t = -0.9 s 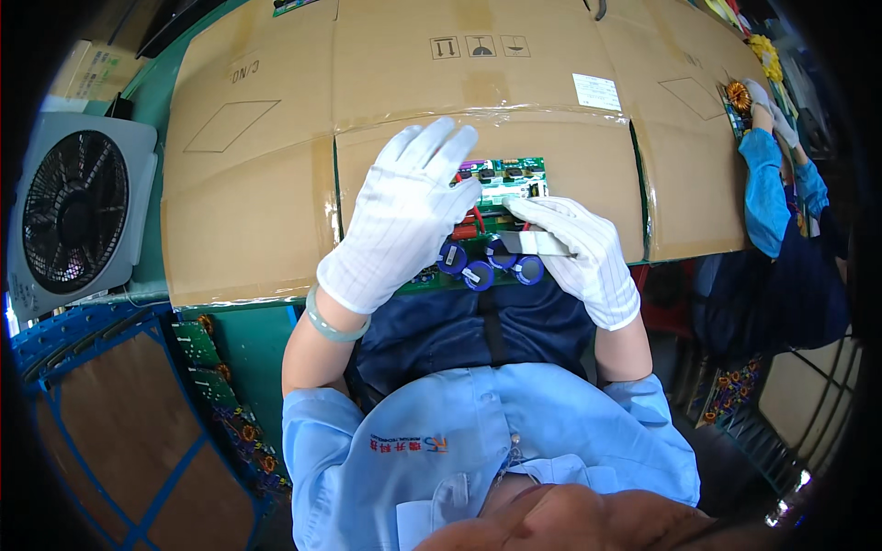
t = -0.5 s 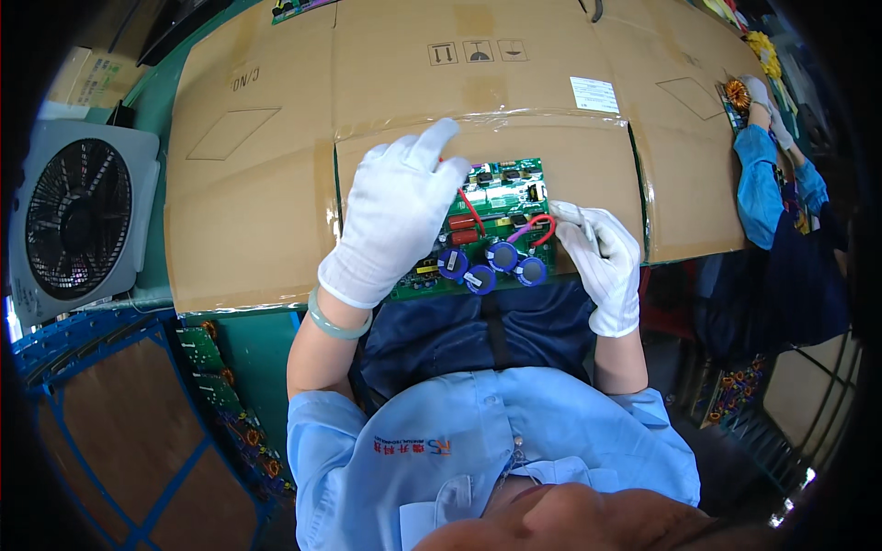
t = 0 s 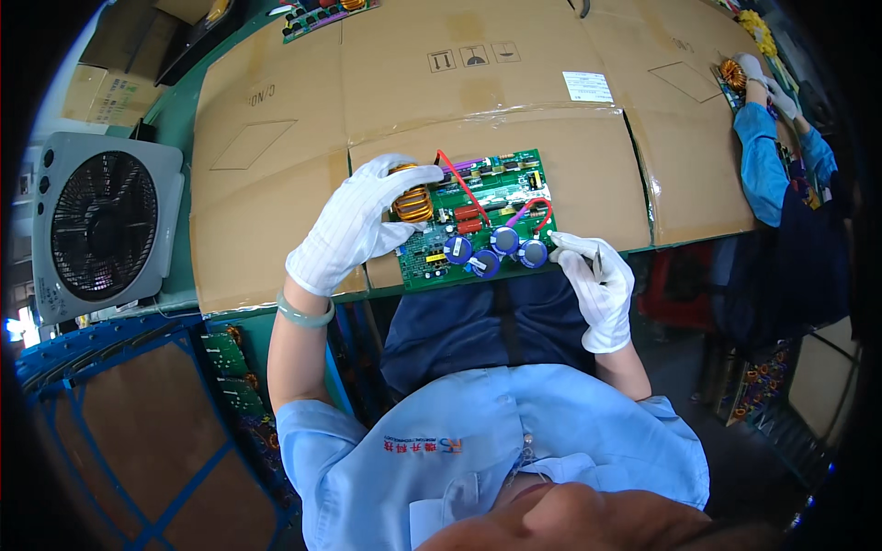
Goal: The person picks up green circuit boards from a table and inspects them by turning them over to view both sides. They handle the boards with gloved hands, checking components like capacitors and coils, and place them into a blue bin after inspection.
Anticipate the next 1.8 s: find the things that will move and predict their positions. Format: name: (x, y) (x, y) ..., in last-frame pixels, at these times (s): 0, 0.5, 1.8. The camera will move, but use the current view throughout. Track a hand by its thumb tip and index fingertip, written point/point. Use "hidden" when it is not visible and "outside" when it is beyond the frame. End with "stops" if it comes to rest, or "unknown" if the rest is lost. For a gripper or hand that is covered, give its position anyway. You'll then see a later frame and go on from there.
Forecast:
green circuit board with blue capacitors and copper coil: (474, 220) (419, 210) (486, 227)
small flat metal tool: (597, 262) (592, 275) (587, 225)
left hand: (418, 229)/(433, 178) (425, 254)/(370, 239) (484, 227)/(464, 148)
right hand: (565, 256)/(562, 238) (558, 268)/(555, 250) (537, 240)/(532, 191)

